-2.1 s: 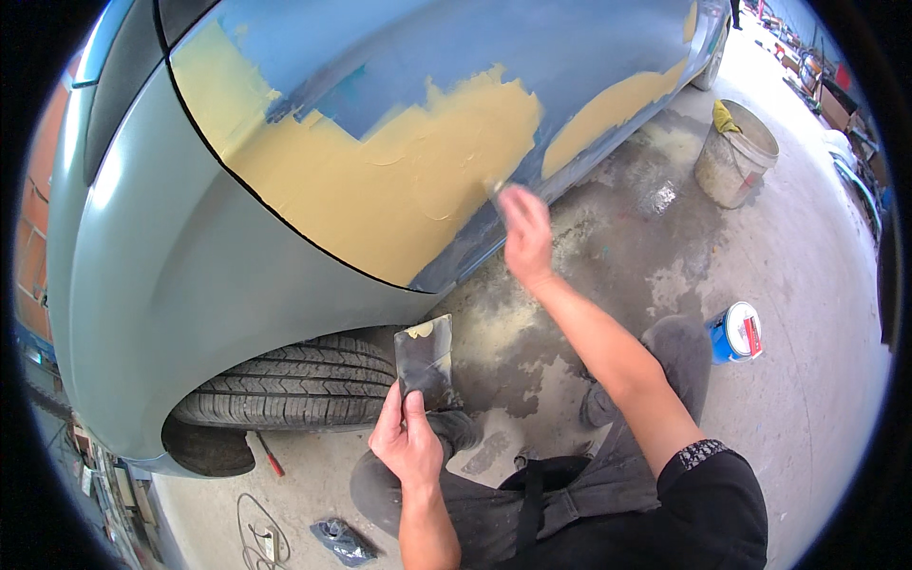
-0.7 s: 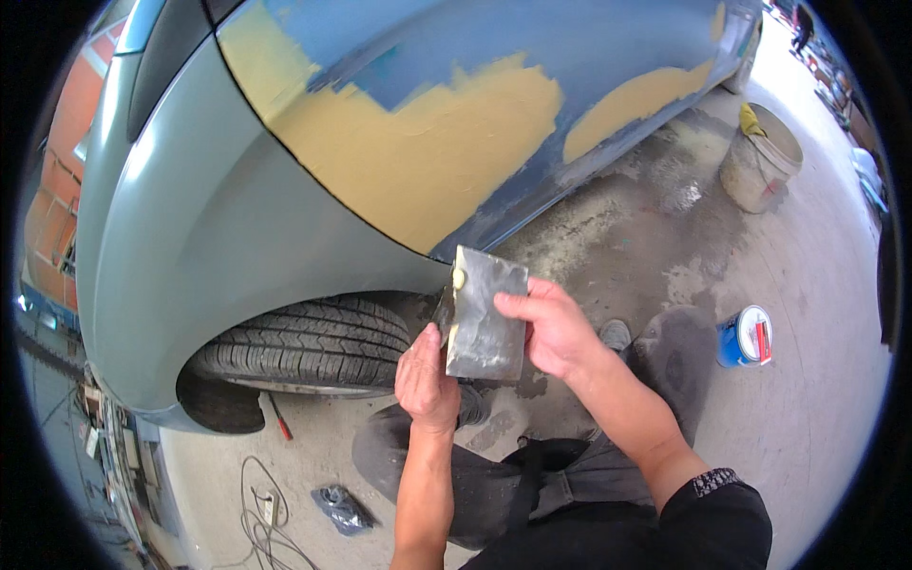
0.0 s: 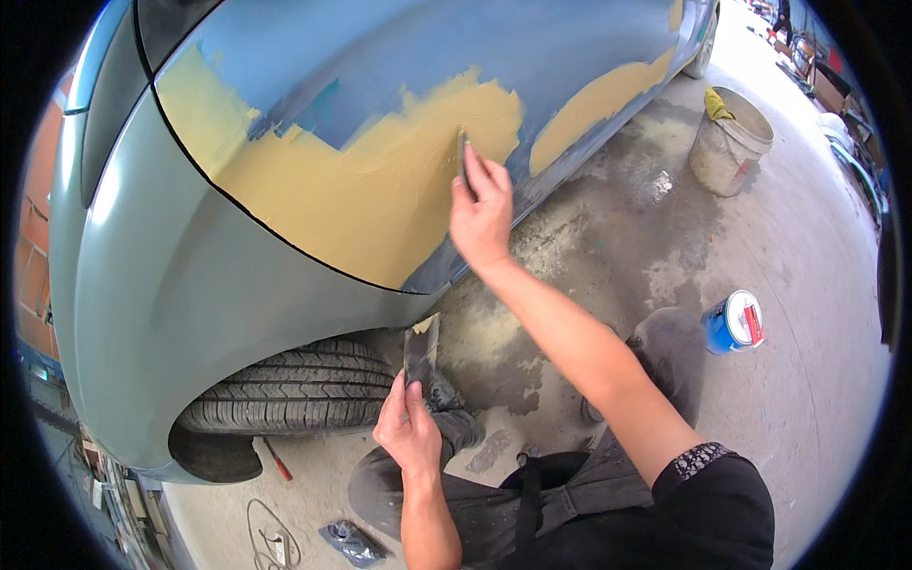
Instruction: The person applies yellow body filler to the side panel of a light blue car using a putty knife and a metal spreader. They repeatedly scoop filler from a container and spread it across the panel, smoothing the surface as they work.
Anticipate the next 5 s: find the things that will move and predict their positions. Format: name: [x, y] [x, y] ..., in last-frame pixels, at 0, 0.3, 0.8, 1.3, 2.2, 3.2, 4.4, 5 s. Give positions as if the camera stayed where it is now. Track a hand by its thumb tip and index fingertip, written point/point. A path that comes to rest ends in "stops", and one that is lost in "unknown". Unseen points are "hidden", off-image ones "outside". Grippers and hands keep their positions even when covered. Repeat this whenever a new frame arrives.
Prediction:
metal filler spreader: [420, 356] [418, 355] [415, 354] [416, 355] [435, 343] [444, 361] [428, 378] [463, 390]
metal filler spreader: [465, 165] [424, 235] [444, 218] [502, 149] [533, 321] [480, 347] [500, 334] [520, 322]
left hand: [412, 386]/[402, 374] [411, 388]/[399, 375] [409, 385]/[398, 370] [410, 383]/[398, 369] [418, 370]/[419, 348] [445, 390]/[438, 371] [407, 390]/[420, 382] [436, 384]/[464, 389]
right hand: [458, 184]/[467, 147] [439, 256]/[423, 224] [445, 240]/[449, 208] [495, 166]/[501, 135] [538, 306]/[525, 305] [482, 314]/[468, 316] [507, 308]/[491, 315] [545, 296]/[526, 286]

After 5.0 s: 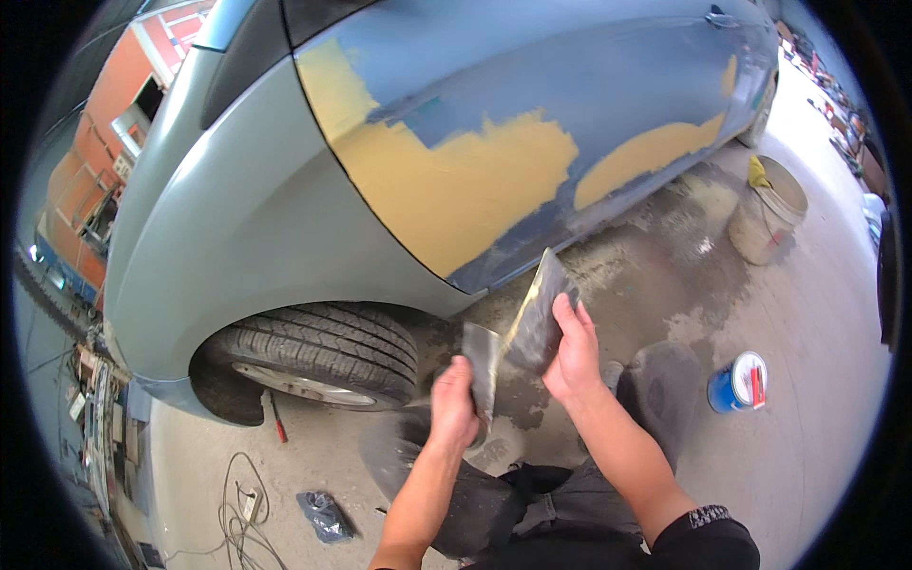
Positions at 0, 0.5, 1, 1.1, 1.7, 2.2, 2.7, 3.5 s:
metal filler spreader: [480, 368] [499, 363] [574, 369] [619, 406] [689, 321] [745, 377] [706, 307] [748, 366]
metal filler spreader: [540, 313] [551, 366] [623, 331] [662, 305] [704, 383] [760, 405] [742, 349] [733, 416]
left hand: [459, 357]/[481, 368] [470, 360]/[475, 370] [551, 358]/[551, 370] [603, 381]/[597, 394] [677, 290]/[678, 306] [744, 358]/[737, 363] [713, 283]/[701, 308] [740, 352]/[734, 358]
right hand: [564, 295]/[551, 286] [550, 367]/[533, 345] [650, 302]/[625, 304] [670, 278]/[647, 277] [709, 344]/[690, 348] [769, 372]/[758, 369] [760, 333]/[740, 330] [748, 374]/[729, 369]

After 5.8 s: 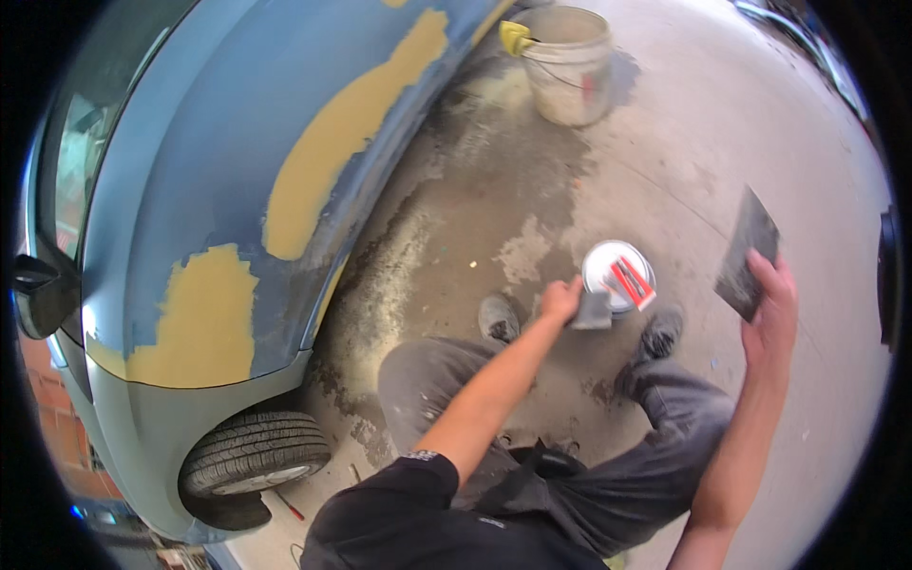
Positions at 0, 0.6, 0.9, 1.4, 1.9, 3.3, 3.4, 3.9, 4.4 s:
metal filler spreader: [591, 311] [606, 312] [609, 300] [561, 311] [521, 293] [522, 298] [522, 296] [553, 304] [592, 315]
metal filler spreader: [747, 254] [709, 169] [716, 166] [700, 191] [623, 268] [620, 293] [624, 288] [685, 229] [694, 216]
round white can lid: [617, 275] [617, 275] [617, 275] [587, 280] [540, 247] [546, 252] [546, 252] [577, 266] [615, 282]
red hardener tube: [631, 282] [631, 282] [631, 282] [605, 283] [554, 239] [560, 244] [560, 244] [595, 265] [631, 287]
left hand: [576, 276]/[569, 295] [588, 278]/[579, 282] [589, 273]/[583, 279] [561, 293]/[561, 294] [518, 270]/[523, 274] [521, 274]/[526, 278] [521, 273]/[527, 278] [550, 279]/[553, 284] [584, 290]/[574, 295]
right hand: [756, 250]/[751, 232] [719, 174]/[713, 164] [728, 171]/[722, 164] [709, 194]/[704, 184] [631, 273]/[629, 263] [620, 285]/[623, 287] [627, 282]/[627, 282] [689, 225]/[689, 212] [705, 214]/[695, 198]

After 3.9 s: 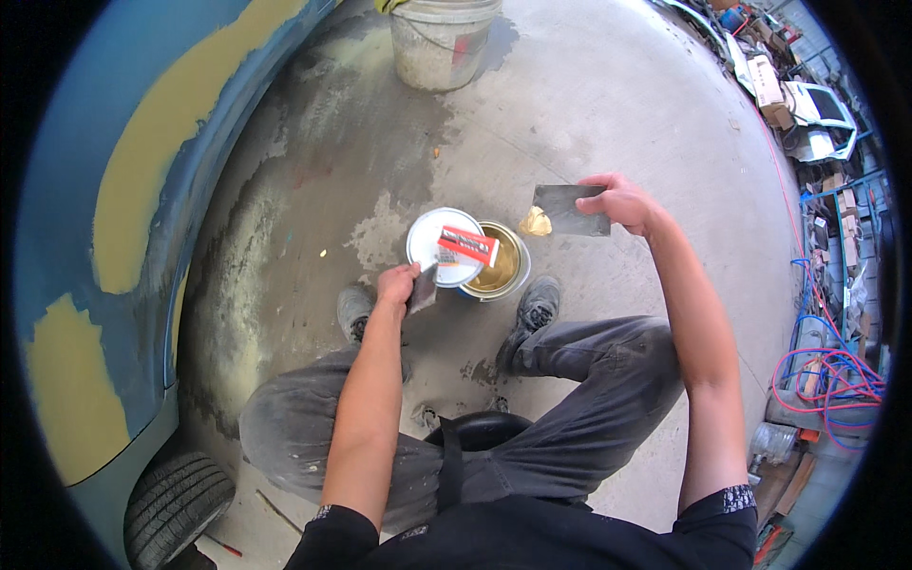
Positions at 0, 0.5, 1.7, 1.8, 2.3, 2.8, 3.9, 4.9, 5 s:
metal filler spreader: [423, 289] [467, 295] [452, 281] [441, 285] [426, 283] [450, 265] [465, 302] [472, 257] [474, 267]
metal filler spreader: [571, 209] [596, 207] [555, 237] [542, 235] [530, 213] [556, 245] [548, 369] [599, 227] [565, 286]
round white can lid: [446, 247] [487, 259] [480, 302] stops
red hardener tube: [466, 245] [505, 263] [513, 281] stops
left hand: [418, 263]/[421, 268] [456, 271]/[445, 276] [408, 273]/[437, 233] [396, 278]/[427, 237] [361, 288]/[396, 243] [392, 279]/[412, 236] [417, 314]/[447, 273] [406, 278]/[430, 236] [397, 275]/[429, 235]
right hand: [578, 206]/[575, 191] [610, 206]/[597, 187] [612, 251]/[583, 227] [587, 254]/[557, 231] [580, 241]/[556, 210] [547, 284]/[545, 237] [514, 304]/[475, 263] [618, 253]/[609, 221] [584, 264]/[567, 245]

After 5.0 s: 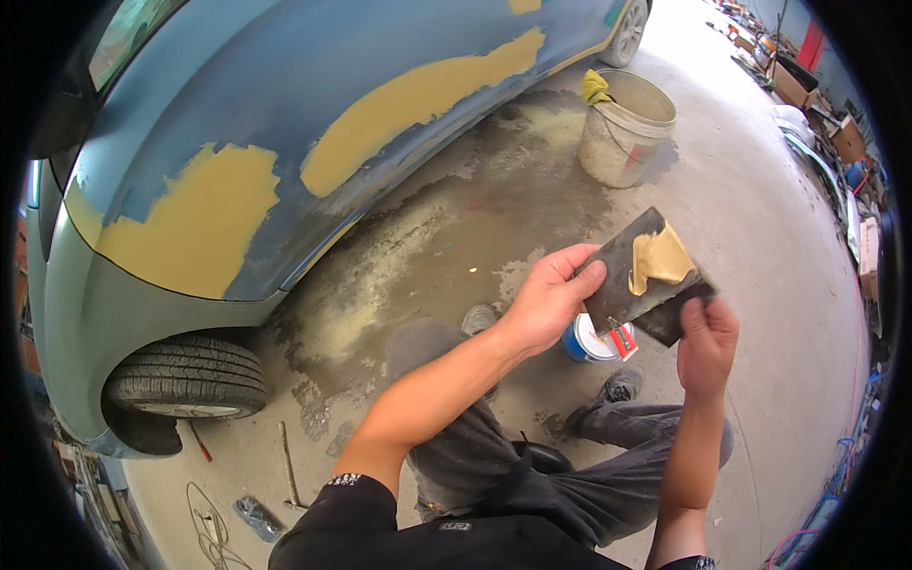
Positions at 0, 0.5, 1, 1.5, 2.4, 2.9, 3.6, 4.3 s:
metal filler spreader: [637, 271] [652, 303] [565, 225] [564, 220] [597, 256] [598, 260] [598, 261] [599, 249]
metal filler spreader: [675, 309] [671, 234] [532, 201] [521, 200] [565, 217] stops
red hardener tube: [623, 339] [616, 330] [611, 323] [624, 284] [636, 318] [638, 318] [641, 319] [617, 342]
left hand: [599, 257]/[617, 248] [619, 289]/[628, 314] [535, 222]/[557, 240] [534, 218]/[552, 240] [569, 253]/[553, 281] [572, 258]/[553, 283] [572, 260]/[552, 283] [568, 250]/[565, 275]
right hand: [689, 298]/[683, 283] [700, 251]/[674, 231] [607, 327]/[619, 318] [624, 275]/[616, 270] [624, 285]/[615, 289] [626, 287]/[618, 291] [628, 285]/[622, 292] [618, 331]/[619, 331]

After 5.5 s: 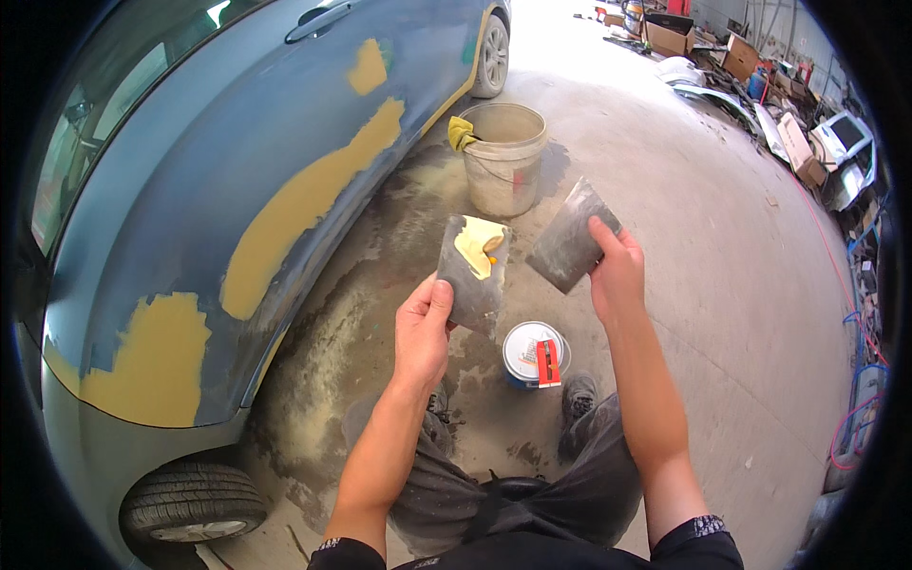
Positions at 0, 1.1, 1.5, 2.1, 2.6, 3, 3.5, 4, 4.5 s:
metal filler spreader: [472, 274] [446, 272] [452, 280] [442, 277] [444, 285] [451, 285] stops
metal filler spreader: [573, 235] [540, 262] [526, 283] [472, 319] [521, 273] [468, 314] [532, 282] [490, 324] [528, 283]
left hand: [437, 277]/[466, 277] [417, 292]/[431, 282] [409, 286]/[432, 279] [416, 300]/[423, 281] [410, 289]/[432, 290] [421, 301]/[428, 285] [413, 291]/[438, 294] [430, 300]/[434, 284] [414, 291]/[437, 292]
right hand: [594, 222]/[586, 216] [555, 248]/[539, 230] [527, 280]/[514, 261] [495, 319]/[482, 297] [527, 281]/[518, 259] [489, 326]/[478, 304] [530, 282]/[518, 263] [491, 327]/[480, 307] [529, 284]/[517, 265]

